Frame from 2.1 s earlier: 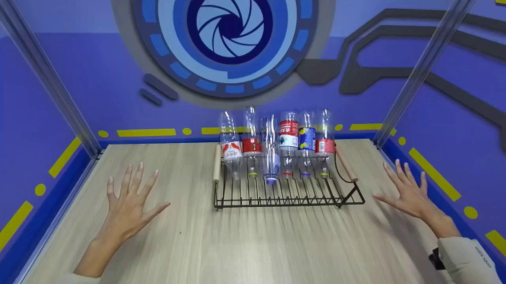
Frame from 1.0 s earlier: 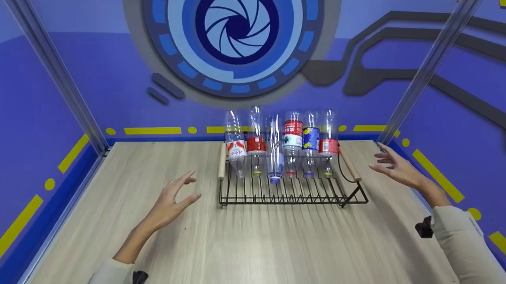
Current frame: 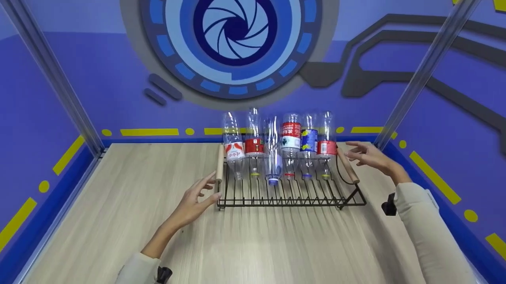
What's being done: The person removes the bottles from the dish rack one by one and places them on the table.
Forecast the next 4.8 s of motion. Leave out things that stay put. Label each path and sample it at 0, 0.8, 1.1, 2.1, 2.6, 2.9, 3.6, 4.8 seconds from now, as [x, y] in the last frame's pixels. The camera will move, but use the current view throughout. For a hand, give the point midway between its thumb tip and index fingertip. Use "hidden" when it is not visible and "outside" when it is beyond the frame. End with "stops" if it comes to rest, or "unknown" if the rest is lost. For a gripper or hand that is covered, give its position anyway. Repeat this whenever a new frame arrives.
clear bottle with red label and yellow neck ring: [327, 146] [326, 146] [326, 146] [328, 139] [329, 138] [330, 139] [328, 142] [299, 167]
right hand: [347, 151] [333, 146] [331, 148] [332, 140] [334, 138] [335, 139] [333, 142] [305, 167]

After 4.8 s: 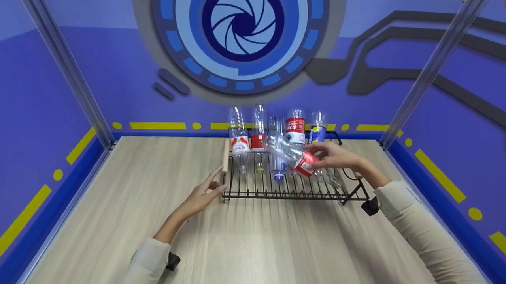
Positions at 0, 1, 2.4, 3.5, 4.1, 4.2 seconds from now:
clear bottle with red label and yellow neck ring: [303, 161] [293, 185] [282, 197] [274, 190] [251, 156] [242, 147]
left hand: [227, 179] [229, 178] [260, 201] [251, 197] [232, 176] [225, 170]
right hand: [309, 162] [295, 185] [285, 195] [324, 156] [348, 156] [349, 157]

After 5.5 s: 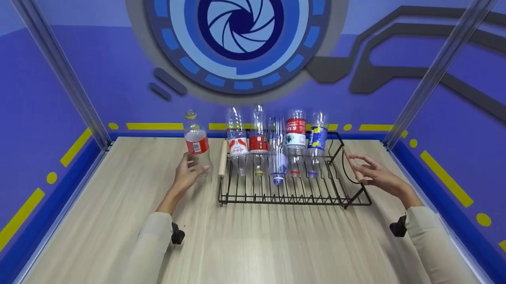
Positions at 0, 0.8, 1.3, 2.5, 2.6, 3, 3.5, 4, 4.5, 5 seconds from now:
clear bottle with red label and yellow neck ring: [198, 146] [208, 147] stops
left hand: [206, 163] [213, 162] [215, 161] [211, 168] [218, 171] [227, 177] stops
right hand: [353, 164] [354, 165] [355, 164] [354, 163] [354, 164] [355, 163] [352, 146] [332, 145] [324, 150] [323, 150]

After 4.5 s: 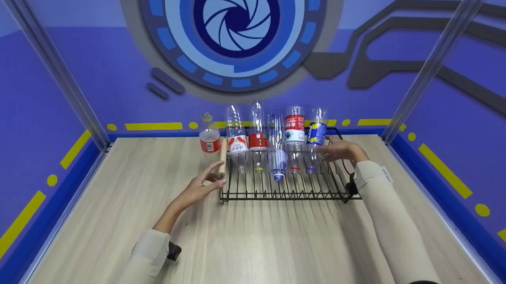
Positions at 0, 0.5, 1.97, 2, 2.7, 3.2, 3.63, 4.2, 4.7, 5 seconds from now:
clear Pepsi bottle with blue label: [316, 137] [317, 137] [300, 140] [299, 141] [284, 162] [283, 175] [279, 180] [276, 186] [271, 192] [270, 193]
left hand: [227, 174] [226, 174] [226, 174] [226, 174] [226, 175] [225, 164] [244, 168] [254, 187] [257, 196] [255, 197]
right hand: [324, 145] [322, 145] [311, 153] [311, 154] [302, 167] [302, 177] [297, 182] [295, 186] [291, 190] [292, 189]

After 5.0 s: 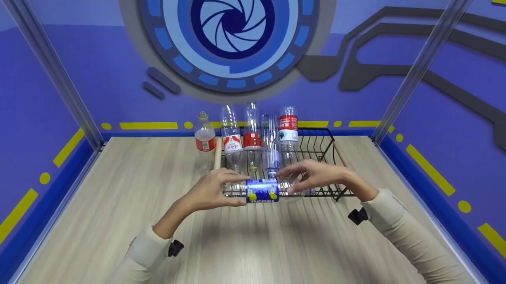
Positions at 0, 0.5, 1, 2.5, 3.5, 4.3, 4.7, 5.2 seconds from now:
clear Pepsi bottle with blue label: [264, 190] [252, 186] [228, 167] [168, 138] [183, 145] stops
left hand: [250, 194] [238, 191] [215, 177] [175, 155] [188, 158] [189, 160] [188, 158] [176, 157]
right hand: [285, 186] [314, 161] [341, 154] [348, 162] stops

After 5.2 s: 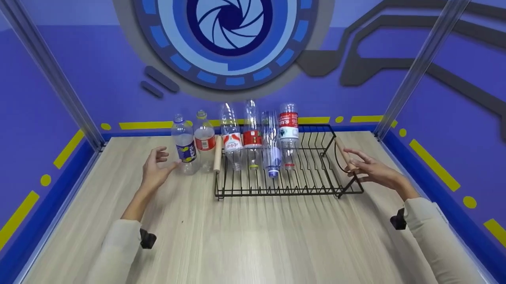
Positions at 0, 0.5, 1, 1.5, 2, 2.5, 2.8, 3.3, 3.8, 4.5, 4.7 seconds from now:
left hand: [175, 157] [196, 160] [223, 172] stops
right hand: [349, 158] [350, 158] [350, 158] [350, 158] [352, 152] [334, 134] [314, 136] [304, 140] [298, 141] [299, 141] [303, 141]

